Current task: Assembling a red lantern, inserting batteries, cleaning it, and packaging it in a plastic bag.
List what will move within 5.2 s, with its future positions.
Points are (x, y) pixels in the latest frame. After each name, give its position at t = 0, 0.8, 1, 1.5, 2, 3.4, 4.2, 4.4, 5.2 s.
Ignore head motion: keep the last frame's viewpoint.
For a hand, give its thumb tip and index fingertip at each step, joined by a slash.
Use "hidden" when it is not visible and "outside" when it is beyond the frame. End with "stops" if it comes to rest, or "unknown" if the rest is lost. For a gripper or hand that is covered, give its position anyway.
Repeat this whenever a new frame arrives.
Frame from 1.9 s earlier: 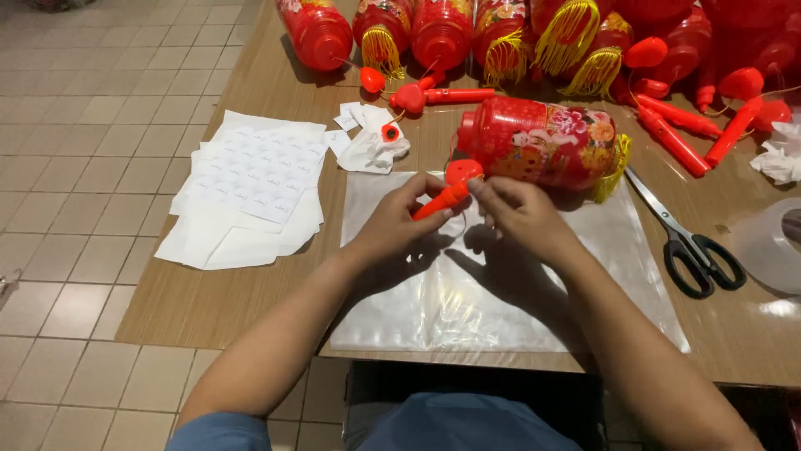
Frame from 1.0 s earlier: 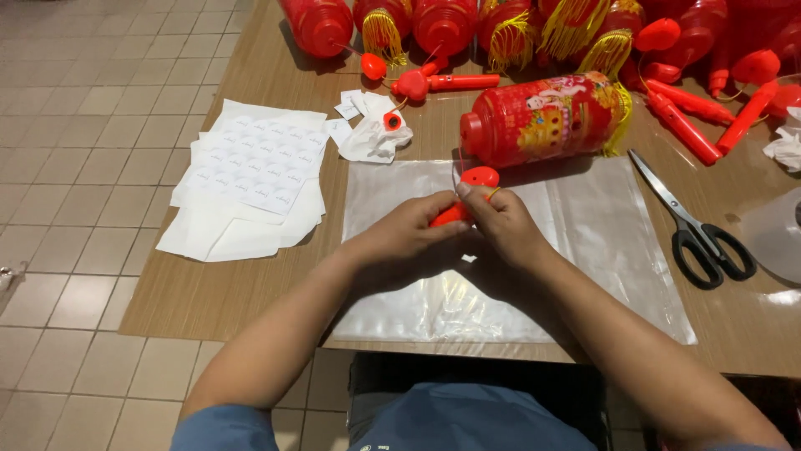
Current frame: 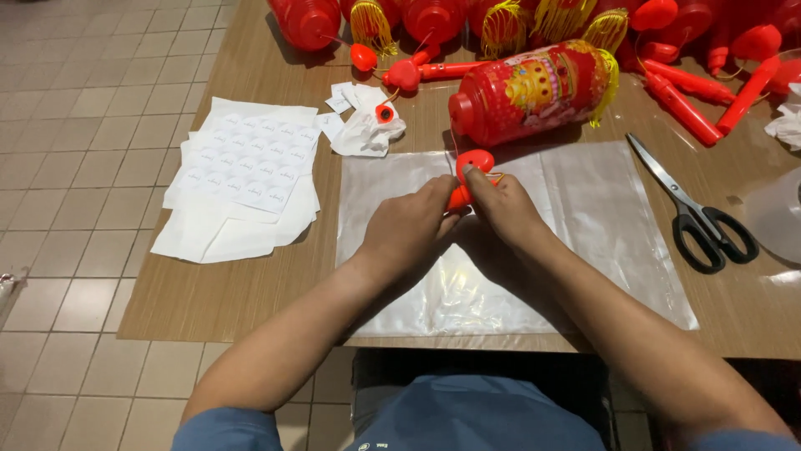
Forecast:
red tube lantern handle: (456, 199) (448, 206) (443, 221) (454, 195) (440, 221) (421, 159) (495, 146) (479, 155) (487, 158)
small red handle cap: hidden hidden hidden hidden hidden (484, 207) (501, 215) stops
left hand: (459, 223)/(454, 192) (453, 223)/(438, 187) (467, 241)/(461, 234) (437, 207)/(449, 171) (465, 252)/(462, 244) (431, 172)/(433, 166) (437, 163)/(439, 161) (400, 150)/(453, 172) (399, 152)/(466, 180)
right hand: (464, 175)/(483, 214) (469, 171)/(487, 215) (445, 179)/(472, 227) (455, 160)/(472, 202) (456, 188)/(477, 228) (464, 191)/(511, 224) (481, 155)/(489, 130) (473, 174)/(477, 143) (494, 170)/(487, 146)

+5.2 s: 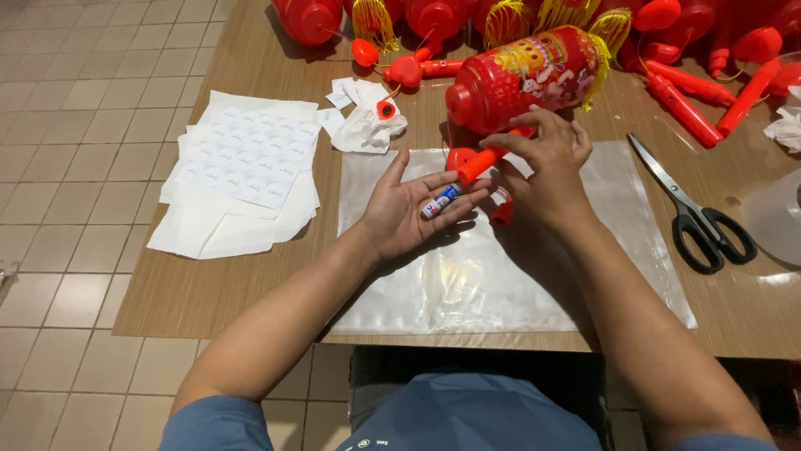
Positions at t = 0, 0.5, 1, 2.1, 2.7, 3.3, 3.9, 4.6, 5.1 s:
red tube lantern handle: (491, 155) (468, 165) (521, 157) (529, 172) stops
pair of blue and white batteries: (439, 202) (441, 207) (428, 194) (448, 240) (478, 192) (685, 107) (675, 121) (681, 126) (673, 124)
left hand: (401, 147)/(469, 177) (406, 152)/(467, 182) (399, 144)/(460, 169) (448, 177)/(475, 220) (432, 161)/(460, 191) (422, 157)/(454, 184) stops
right hand: (497, 167)/(490, 142) (476, 165)/(458, 159) (536, 174)/(525, 147) (440, 262)/(440, 228) (475, 209)/(471, 199) (660, 108)/(675, 102) (655, 125)/(668, 115) (683, 132)/(707, 101) (661, 138)/(694, 100)

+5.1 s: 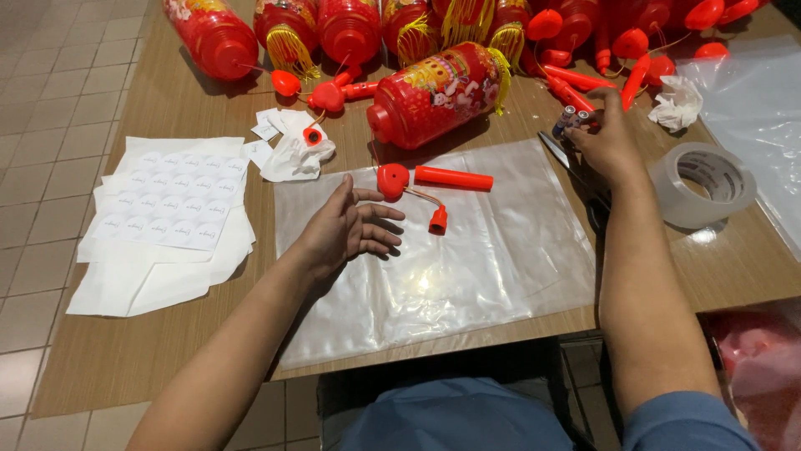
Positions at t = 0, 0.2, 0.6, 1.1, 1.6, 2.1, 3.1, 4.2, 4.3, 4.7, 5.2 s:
red tube lantern handle: (453, 179) (453, 179) (453, 179) (454, 185) (454, 184) (455, 183) (425, 188) (425, 205) (426, 204) (420, 206) (427, 199)
red heart-shaped plastic piece: (393, 182) (393, 182) (393, 182) (393, 182) (393, 182) (393, 182) hidden (351, 174) stops
small red handle cap: (438, 220) (438, 220) (438, 220) (442, 222) (442, 225) (443, 228) (372, 190) (378, 200) stops
left hand: (347, 177)/(385, 199) (347, 176)/(385, 198) (358, 182)/(369, 184) (415, 244)/(443, 222) (455, 245)/(466, 236) (447, 238)/(448, 227) (386, 198)/(389, 174) (394, 212)/(397, 192) (394, 210)/(397, 190) stops
right hand: (567, 134)/(587, 98) (566, 136)/(585, 101) (590, 113)/(613, 82) (463, 198)/(460, 182) (464, 200)/(458, 195) (462, 196)/(456, 191) (435, 202)/(422, 173) (432, 227)/(424, 194) (435, 216)/(427, 192) (430, 209)/(415, 209) (434, 219)/(434, 185)

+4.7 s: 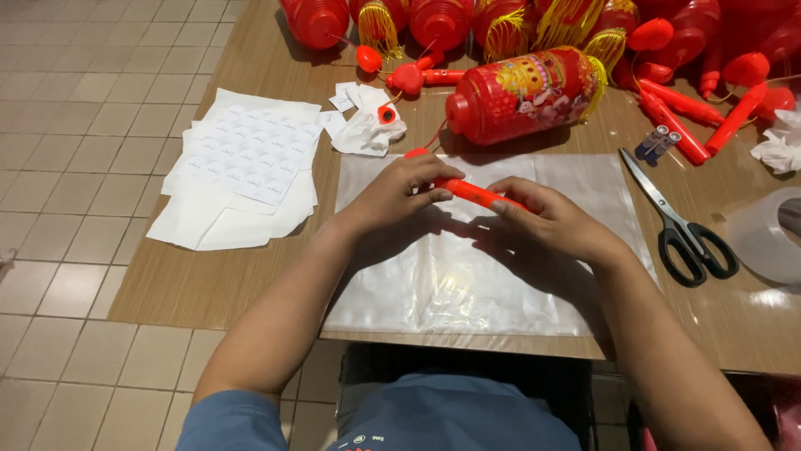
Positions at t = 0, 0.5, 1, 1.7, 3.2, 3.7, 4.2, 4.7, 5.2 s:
red lantern with cartoon print and yellow tassel: (524, 95) (524, 95) (524, 95) (524, 95) (552, 124) (549, 112) (535, 109) stops
red tube lantern handle: (483, 197) (491, 191) (494, 189) (491, 186) (551, 175) (513, 153) (482, 202) (478, 189) (471, 189)
red heart-shaped plastic piece: (417, 154) (413, 156) (412, 157) (412, 154) (493, 232) (501, 212) (497, 209) (492, 206) (501, 219)
small red handle cap: (442, 183) (444, 181) (444, 180) (443, 178) (553, 227) (532, 218) (511, 210) (518, 192) (526, 192)
crumpled white tissue: (368, 129) (368, 129) (368, 129) (368, 129) (373, 119) (324, 65) (482, 190) (487, 184) (492, 178)
left hand: (454, 196)/(464, 177) (455, 192)/(461, 172) (457, 190)/(466, 169) (456, 188)/(463, 169) (383, 150)/(382, 141) (330, 104)/(325, 98) (485, 219)/(484, 177) (457, 181)/(432, 184) (506, 248)/(508, 183)
right hand: (493, 201)/(477, 200) (494, 212)/(500, 179) (497, 206)/(505, 184) (502, 196)/(502, 190) (548, 162)/(560, 143) (512, 182)/(528, 143) (486, 219)/(486, 188) (503, 212)/(502, 180) (498, 205)/(498, 178)

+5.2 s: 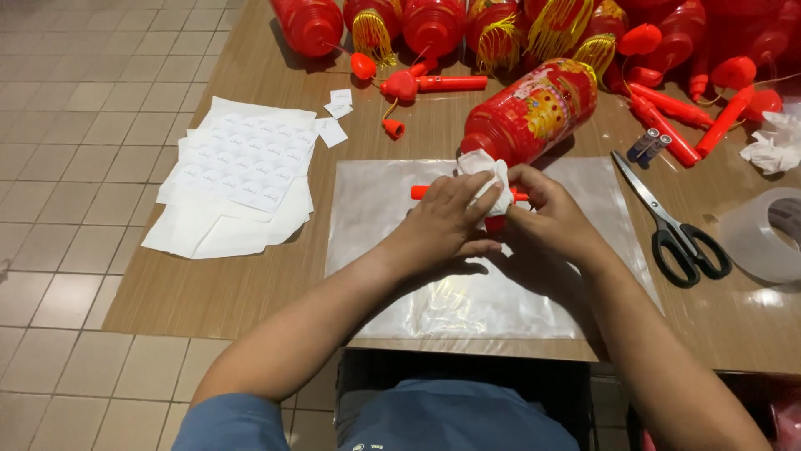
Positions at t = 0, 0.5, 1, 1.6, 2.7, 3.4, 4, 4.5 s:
red tube lantern handle: (466, 193) (472, 187) (481, 184) (488, 189) (489, 198) (482, 172) (514, 225) (487, 219)
red heart-shaped plastic piece: (496, 223) (501, 212) (484, 211) (499, 214) (479, 217) (485, 223) hidden hidden
crumpled white tissue: (486, 182) (435, 173) (437, 171) (466, 173) (480, 188) (446, 171) (483, 181) (468, 198)
left hand: (502, 251)/(502, 187) (451, 175)/(431, 180) (445, 206)/(435, 168) (459, 185)/(461, 171) (481, 204)/(478, 191) (461, 172)/(458, 170) (476, 206)/(489, 171) (474, 214)/(460, 207)
right hand: (492, 209)/(492, 182) (517, 172)/(506, 193) (491, 198)/(492, 198) (500, 203)/(500, 194) (484, 215)/(482, 191) (484, 201)/(520, 162) (485, 204)/(479, 190) (469, 222)/(469, 214)

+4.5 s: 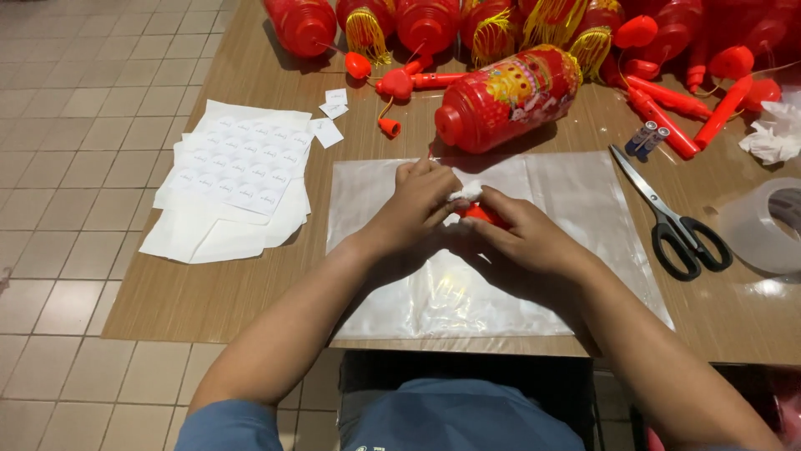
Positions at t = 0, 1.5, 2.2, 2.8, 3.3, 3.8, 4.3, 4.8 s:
red tube lantern handle: (483, 217) (536, 280) stops
crumpled white tissue: (464, 195) (438, 196) (492, 186) (445, 145) (485, 183) (460, 181) (495, 194) (491, 191)
left hand: (472, 212)/(458, 205) (441, 162)/(454, 163) (482, 209)/(500, 171) (436, 161)/(445, 129) (472, 198)/(479, 183) (464, 183)/(461, 175) (481, 212)/(496, 187) (480, 206)/(496, 185)
right hand: (467, 220)/(467, 212) (468, 193)/(466, 181) (492, 185)/(472, 173) (489, 179)/(467, 166) (480, 211)/(477, 174) (474, 201)/(476, 166) (486, 203)/(473, 174) (490, 208)/(491, 150)

